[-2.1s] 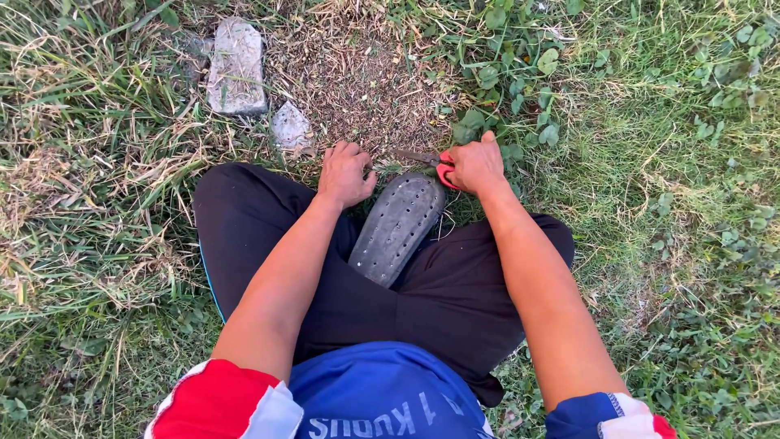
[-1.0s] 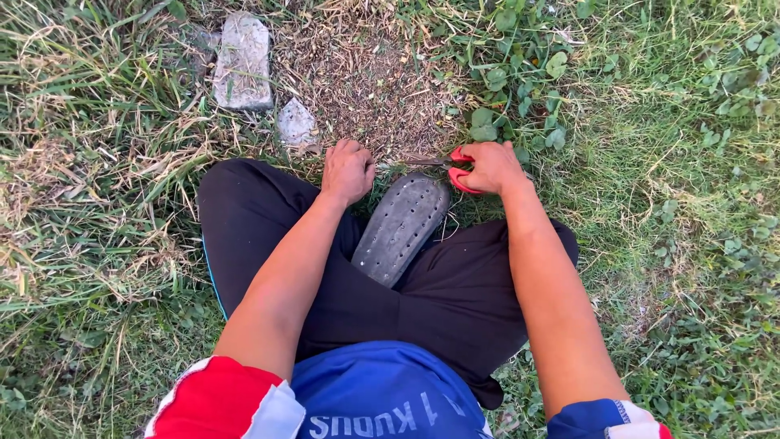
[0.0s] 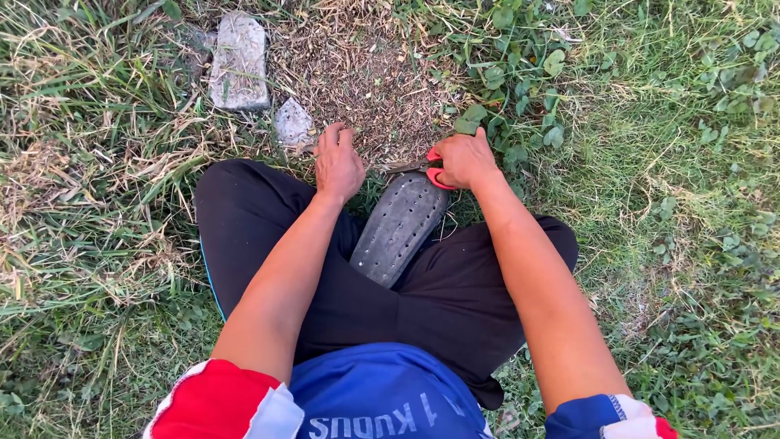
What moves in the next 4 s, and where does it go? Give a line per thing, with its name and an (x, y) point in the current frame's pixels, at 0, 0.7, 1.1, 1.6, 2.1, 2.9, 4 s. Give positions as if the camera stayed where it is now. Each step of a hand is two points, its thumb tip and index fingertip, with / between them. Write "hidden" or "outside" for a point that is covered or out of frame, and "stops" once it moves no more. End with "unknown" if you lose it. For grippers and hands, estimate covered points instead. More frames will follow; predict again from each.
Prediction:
red-handled scissors: (429, 166) (439, 158) (422, 159) (422, 160) (414, 158) (437, 160) (422, 151)
left hand: (353, 156)/(353, 131) (364, 162)/(357, 154) (353, 140)/(350, 150) (362, 166)/(360, 165) (370, 158)/(371, 155) (361, 144)/(359, 144) (349, 137)/(345, 143)
right hand: (435, 175)/(433, 158) (445, 174)/(449, 152) (433, 169)/(429, 152) (431, 174)/(429, 152) (424, 167)/(419, 149) (448, 170)/(446, 156) (434, 167)/(437, 140)

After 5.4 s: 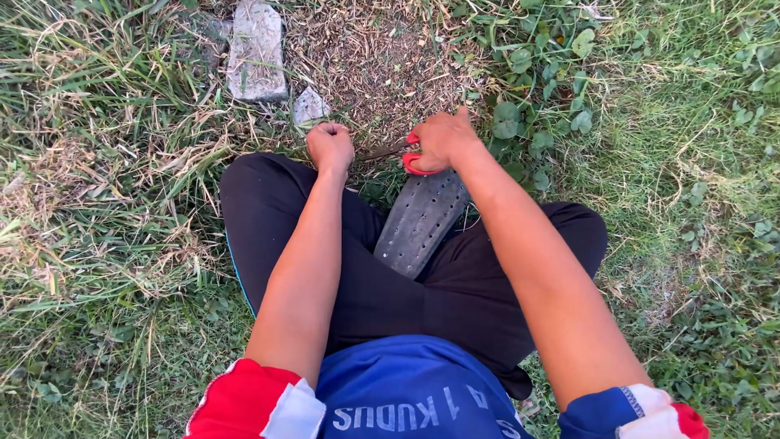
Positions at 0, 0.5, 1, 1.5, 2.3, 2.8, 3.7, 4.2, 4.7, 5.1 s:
red-handled scissors: (403, 149) (403, 149) (381, 158) (406, 159) (410, 145) (403, 143) (401, 145) (425, 140) (424, 148) (415, 146)
left hand: (342, 130)/(344, 131) (346, 135)/(350, 134) (342, 138)/(339, 135) (337, 133)/(338, 130) (352, 131)/(355, 123) (377, 141)/(365, 122) (370, 162)/(362, 137) (350, 144)/(352, 133) (361, 146)/(361, 145) (346, 151)/(351, 126)
right hand: (412, 165)/(417, 141) (412, 163)/(417, 140) (391, 169)/(401, 154) (410, 187)/(418, 151) (414, 164)/(423, 133) (411, 161)/(420, 134) (411, 163)/(420, 134) (435, 157)/(440, 129) (437, 159)/(435, 139) (425, 161)/(430, 129)

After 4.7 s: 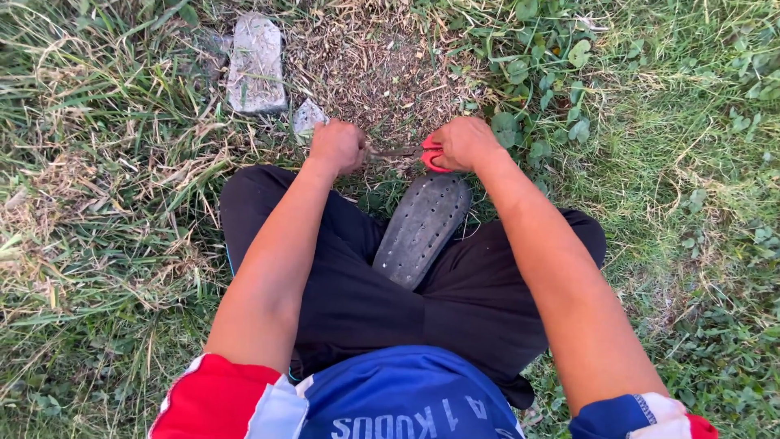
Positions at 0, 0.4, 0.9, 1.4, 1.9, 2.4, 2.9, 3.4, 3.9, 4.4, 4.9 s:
red-handled scissors: (422, 152) (413, 151) (417, 151) (396, 158) (400, 168) (396, 167) (432, 148) (454, 136) (448, 133) (451, 126) (446, 123)
left hand: (359, 152)/(360, 150) (345, 157)/(350, 133) (331, 147)/(331, 130) (343, 156)/(341, 145) (342, 157)/(336, 152) (347, 154)/(349, 144) (369, 156)/(360, 121) (394, 164)/(388, 119) (391, 174)/(381, 124) stops
right hand: (434, 163)/(432, 144) (422, 165)/(427, 134) (426, 171)/(429, 140) (402, 180)/(413, 144) (408, 194)/(413, 154) (405, 176)/(419, 164) (433, 158)/(440, 144) (454, 149)/(471, 140) (445, 148)/(465, 140) (436, 144)/(475, 125) (434, 140)/(464, 122)

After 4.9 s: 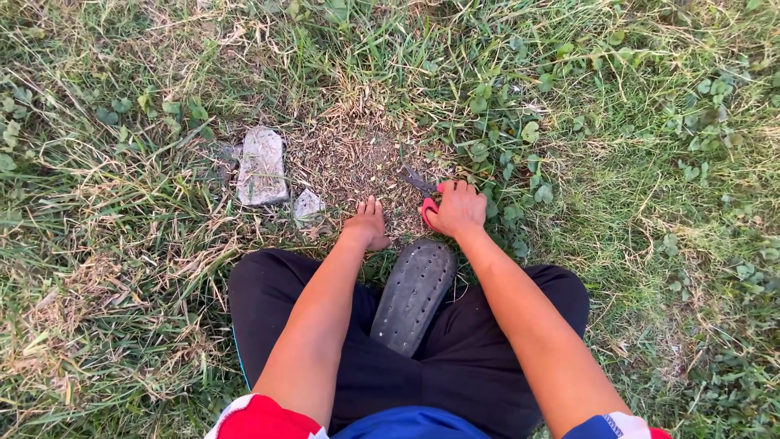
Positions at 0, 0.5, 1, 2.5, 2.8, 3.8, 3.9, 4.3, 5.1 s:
red-handled scissors: (430, 193) (429, 197) (424, 203) (425, 206) (416, 209) (408, 210) (406, 211) (395, 222) (396, 213)
left hand: (389, 242)/(377, 201) (389, 242)/(377, 200) (385, 239)/(377, 199) (359, 219)/(355, 211) (358, 227)/(357, 222) (339, 196)/(335, 197) (340, 196)/(334, 197) (337, 194)/(333, 196) (327, 204)/(329, 199)
right hand: (422, 208)/(446, 190) (430, 210)/(442, 201) (429, 214)/(434, 202) (427, 218)/(436, 203) (423, 218)/(425, 211) (412, 220)/(415, 203) (410, 222)/(411, 204) (400, 232)/(402, 214) (401, 223)/(404, 206)

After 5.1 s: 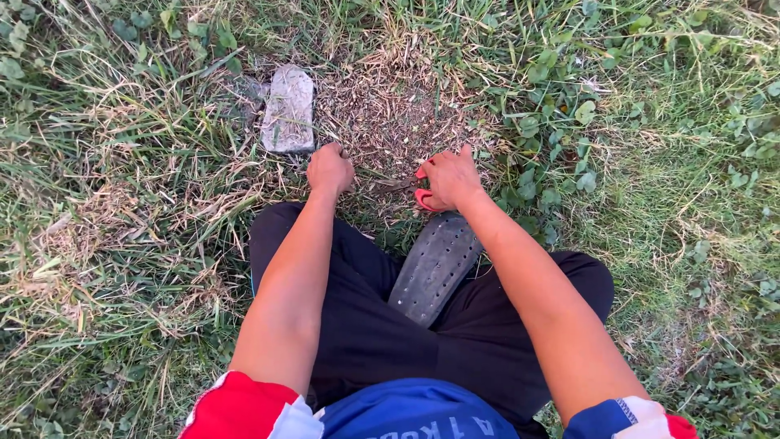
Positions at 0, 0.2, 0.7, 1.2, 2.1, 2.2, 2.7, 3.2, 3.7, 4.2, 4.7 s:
red-handled scissors: (416, 184) (403, 184) (423, 178) (407, 179) (431, 165) (428, 167) (439, 144) (440, 156) (453, 128) (458, 137) (457, 139)
left hand: (342, 163)/(344, 157) (342, 162)/(344, 157) (341, 162)/(344, 158) (343, 171)/(344, 163) (359, 154)/(353, 148) (381, 168)/(367, 143) (405, 175)/(382, 118) (406, 173)/(380, 113) (418, 184)/(397, 129) stops
right hand: (419, 196)/(424, 178) (414, 192)/(415, 178) (426, 189)/(433, 172) (419, 183)/(422, 184) (431, 173)/(449, 156) (430, 176)/(442, 165) (432, 160)/(461, 138) (441, 160)/(454, 164) (449, 141)/(481, 128) (451, 151)/(483, 143) (458, 148)/(471, 153)

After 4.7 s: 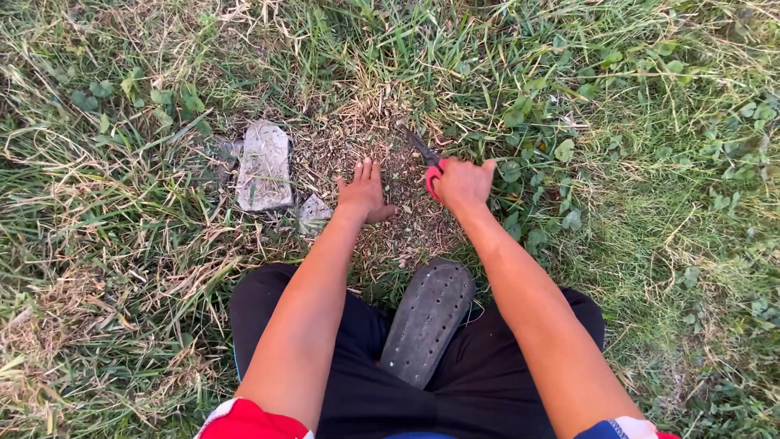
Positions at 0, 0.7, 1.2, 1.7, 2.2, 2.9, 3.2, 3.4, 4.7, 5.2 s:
red-handled scissors: (433, 165) (439, 166) (461, 190) (481, 206) (477, 196) (464, 187) (480, 203) (487, 225) (480, 226) (483, 216)
left hand: (395, 214)/(373, 160) (415, 216)/(393, 161) (409, 222)/(388, 160) (410, 223)/(385, 166) (454, 210)/(434, 150) (441, 216)/(413, 155) (429, 229)/(412, 169) (410, 201)/(409, 171) (416, 218)/(407, 216) (424, 226)/(410, 179)
right hand: (435, 174)/(448, 177) (441, 174)/(452, 179) (461, 197)/(479, 200) (468, 219)/(501, 207) (480, 210)/(495, 207) (456, 198)/(492, 191) (473, 214)/(493, 210) (484, 248)/(501, 215) (491, 236)/(498, 219) (487, 223)/(493, 217)

